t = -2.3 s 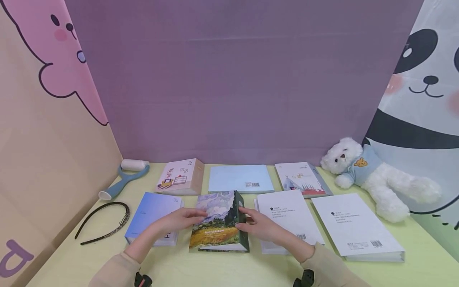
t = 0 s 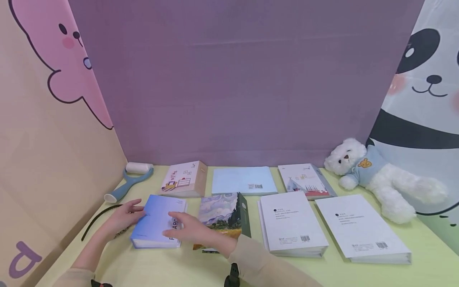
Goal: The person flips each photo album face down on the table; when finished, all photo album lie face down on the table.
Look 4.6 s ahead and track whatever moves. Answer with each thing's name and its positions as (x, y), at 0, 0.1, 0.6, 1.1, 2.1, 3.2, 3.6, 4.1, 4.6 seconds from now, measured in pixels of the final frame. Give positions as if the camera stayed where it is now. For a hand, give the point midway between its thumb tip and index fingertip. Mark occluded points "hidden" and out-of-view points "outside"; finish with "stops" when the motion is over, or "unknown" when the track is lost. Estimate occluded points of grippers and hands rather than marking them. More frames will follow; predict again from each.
blue Polaroid photo album: (159, 220) (159, 220) (159, 220) (159, 217) (164, 212) (182, 211) (186, 213) (176, 216) (170, 219)
left hand: (156, 203) (158, 207) (159, 214) (158, 209) (164, 198) (185, 203) (188, 210) (180, 210) (173, 214)
right hand: (177, 219) (176, 219) (178, 226) (179, 225) (172, 212) (194, 197) (200, 199) (196, 208) (193, 216)

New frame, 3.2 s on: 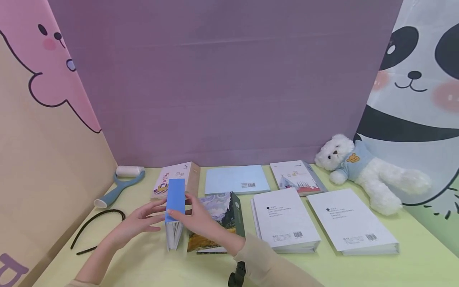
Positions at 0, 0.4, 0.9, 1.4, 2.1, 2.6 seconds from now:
blue Polaroid photo album: (175, 214) (179, 215) (169, 219) (163, 222) (159, 224) (159, 224)
left hand: (178, 205) (181, 212) (173, 213) (166, 217) stops
right hand: (186, 199) (193, 200) (190, 209) (187, 217) (183, 224) unknown

